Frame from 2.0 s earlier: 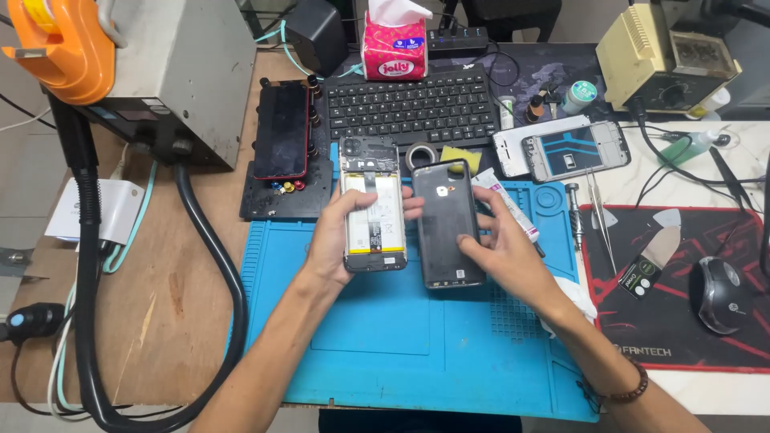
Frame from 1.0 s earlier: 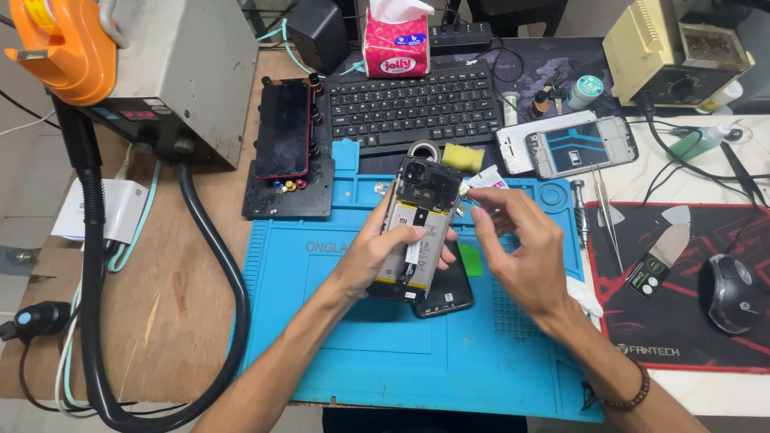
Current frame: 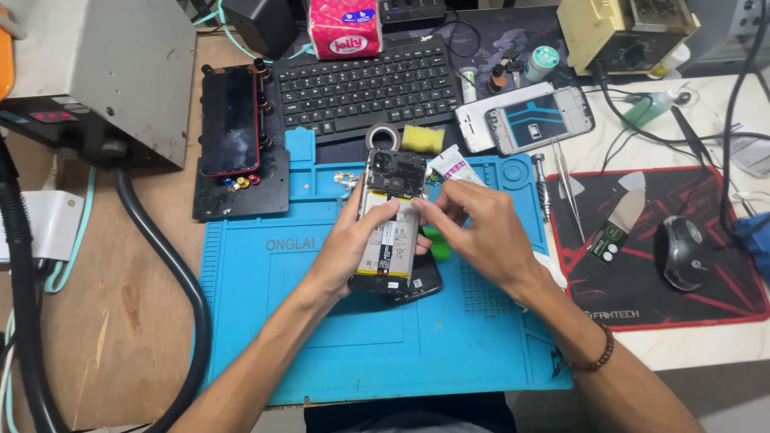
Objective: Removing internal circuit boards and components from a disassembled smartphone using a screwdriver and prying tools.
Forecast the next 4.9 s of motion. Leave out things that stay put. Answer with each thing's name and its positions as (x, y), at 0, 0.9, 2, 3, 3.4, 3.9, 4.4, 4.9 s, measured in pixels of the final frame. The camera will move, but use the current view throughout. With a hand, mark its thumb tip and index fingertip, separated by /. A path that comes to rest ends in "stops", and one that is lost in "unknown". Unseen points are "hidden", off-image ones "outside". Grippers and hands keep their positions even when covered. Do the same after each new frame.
opened smartphone with exposed battery: (389, 223) (454, 213) (314, 178) (289, 171) (286, 171) (240, 161) (316, 181) (356, 206)
dark phone back cover: (419, 274) (419, 274) (419, 274) (419, 274) (419, 274) (419, 274) (427, 151) (419, 168)
precision screwdriver: (543, 188) (559, 156) (447, 197) (407, 188) (394, 182) (340, 154) (443, 151) (445, 160)
small blue circuit board: hidden hidden (424, 188) (390, 187) (377, 195) (328, 177) hidden hidden
left hand: (403, 203)/(401, 174) (471, 193)/(467, 163) (313, 154)/(307, 129) (289, 150)/(278, 120) (284, 147)/(271, 120) (234, 135)/(226, 112) (317, 160)/(312, 134) (365, 190)/(356, 158)
right hand: (419, 203)/(433, 216) (549, 172)/(555, 168) (428, 212)/(448, 210) (401, 211)/(415, 193) (391, 216)/(402, 196) (343, 191)/(347, 170) (419, 178)/(450, 163) (419, 181)/(450, 188)

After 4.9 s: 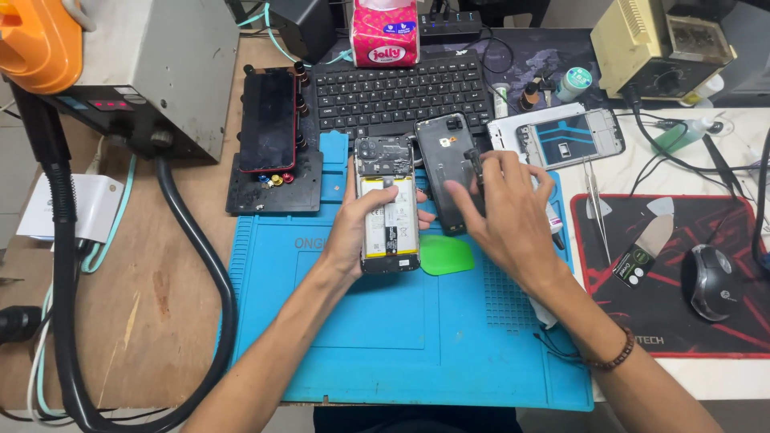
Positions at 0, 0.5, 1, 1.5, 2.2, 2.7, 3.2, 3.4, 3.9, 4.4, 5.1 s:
opened smartphone with exposed battery: (386, 204) (393, 192) (385, 210) (385, 210) (388, 215) (395, 221) (393, 222) (394, 216) stops
precision screwdriver: (476, 166) (484, 167) (448, 205) (447, 205) (451, 215) (451, 214) (453, 210) (478, 197) (483, 178) (488, 159) (487, 179)
left hand: (398, 189)/(389, 158) (409, 181)/(403, 150) (403, 200)/(398, 161) (402, 199)/(398, 153) (406, 208)/(405, 163) (410, 212)/(399, 165) (411, 205)/(390, 160) (408, 202)/(404, 167) (409, 203)/(410, 181) (408, 201)/(407, 180) (408, 207)/(401, 174)
right hand: (449, 185)/(478, 194) (482, 174)/(487, 156) (443, 213)/(439, 193) (439, 212)/(436, 197) (433, 217)/(453, 214) (438, 208)/(442, 212) (441, 219)/(450, 209) (463, 203)/(470, 194) (467, 178)/(461, 178) (502, 175)/(484, 150) (484, 193)/(480, 170)

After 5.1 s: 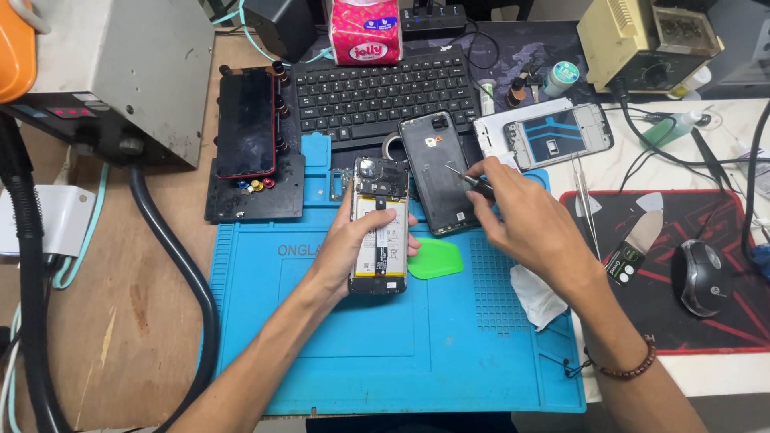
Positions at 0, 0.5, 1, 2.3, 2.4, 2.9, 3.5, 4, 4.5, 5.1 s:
opened smartphone with exposed battery: (379, 226) (380, 228) (376, 224) (386, 239) (386, 238) (385, 235) (386, 241) (386, 242) (386, 242) (394, 237)
precision screwdriver: (478, 185) (452, 200) (455, 210) (470, 197) (479, 195) (458, 209) (455, 208) (459, 214) (452, 213) (460, 186)
left hand: (396, 218)/(388, 182) (397, 222)/(394, 181) (392, 216)/(391, 174) (407, 235)/(406, 174) (404, 234)/(406, 174) (407, 229)/(398, 177) (407, 228)/(400, 181) (409, 232)/(404, 185) (407, 229)/(402, 183) (404, 219)/(409, 186)
right hand: (474, 200)/(470, 176) (439, 209)/(433, 184) (437, 217)/(437, 202) (456, 204)/(449, 189) (461, 202)/(454, 184) (442, 215)/(438, 199) (446, 204)/(445, 219) (437, 210)/(444, 189) (444, 222)/(456, 192) (462, 196)/(458, 200)

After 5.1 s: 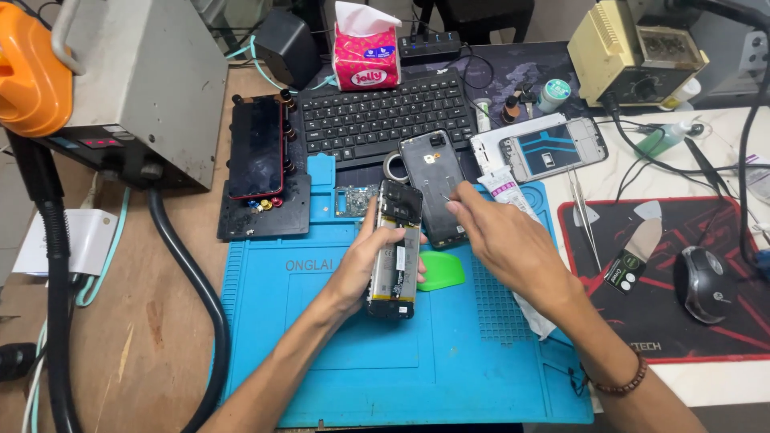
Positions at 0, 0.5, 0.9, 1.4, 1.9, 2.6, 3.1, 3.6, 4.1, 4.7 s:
opened smartphone with exposed battery: (395, 250) (402, 252) (476, 263) (569, 263) (559, 263) (555, 263) stops
precision screwdriver: (456, 200) (510, 218) (557, 234) (624, 257) (611, 244) (609, 250) stops
left hand: (403, 233)/(409, 201) (422, 231)/(431, 221) (495, 262)/(519, 249) (591, 260)/(633, 252) (576, 255)/(618, 247) (571, 254)/(609, 248) stops
right hand: (458, 209)/(456, 214) (455, 194)/(453, 205) (506, 170)/(503, 169) (691, 293)/(723, 261) (687, 289)/(725, 255) (688, 291)/(733, 269) (678, 289)/(724, 261) (671, 290)/(707, 255) (673, 290)/(715, 259) (687, 290)/(719, 260)

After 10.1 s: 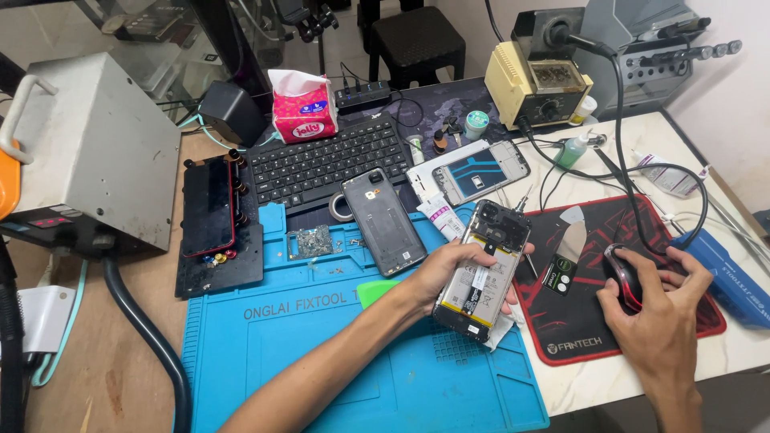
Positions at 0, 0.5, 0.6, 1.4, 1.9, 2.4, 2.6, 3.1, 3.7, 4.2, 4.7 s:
opened smartphone with exposed battery: (482, 272) (480, 271) (480, 271) (476, 274) (433, 280) (360, 284) (341, 280) (353, 300) (315, 279) (326, 285) (327, 283)
precision screwdriver: (529, 259) (529, 258) (529, 258) (526, 259) (475, 255) (386, 200) (359, 197) (375, 212) (375, 245) (396, 231) (394, 235)
left hand: (493, 259)/(531, 251) (492, 260)/(530, 251) (492, 261)/(530, 252) (484, 262)/(524, 251) (439, 272)/(483, 256) (373, 273)/(402, 262) (352, 278)/(371, 261) (363, 298)/(383, 285) (329, 265)/(351, 256) (336, 283)/(356, 261) (338, 277)/(356, 259)
right hand: (610, 287)/(619, 256) (608, 287)/(619, 254) (606, 287)/(617, 253) (598, 287)/(626, 254) (599, 289)/(627, 253) (453, 245)/(448, 240) (369, 221)/(363, 224) (380, 219)/(361, 236) (370, 260)/(366, 244) (383, 240)/(379, 228) (379, 241)/(377, 233)

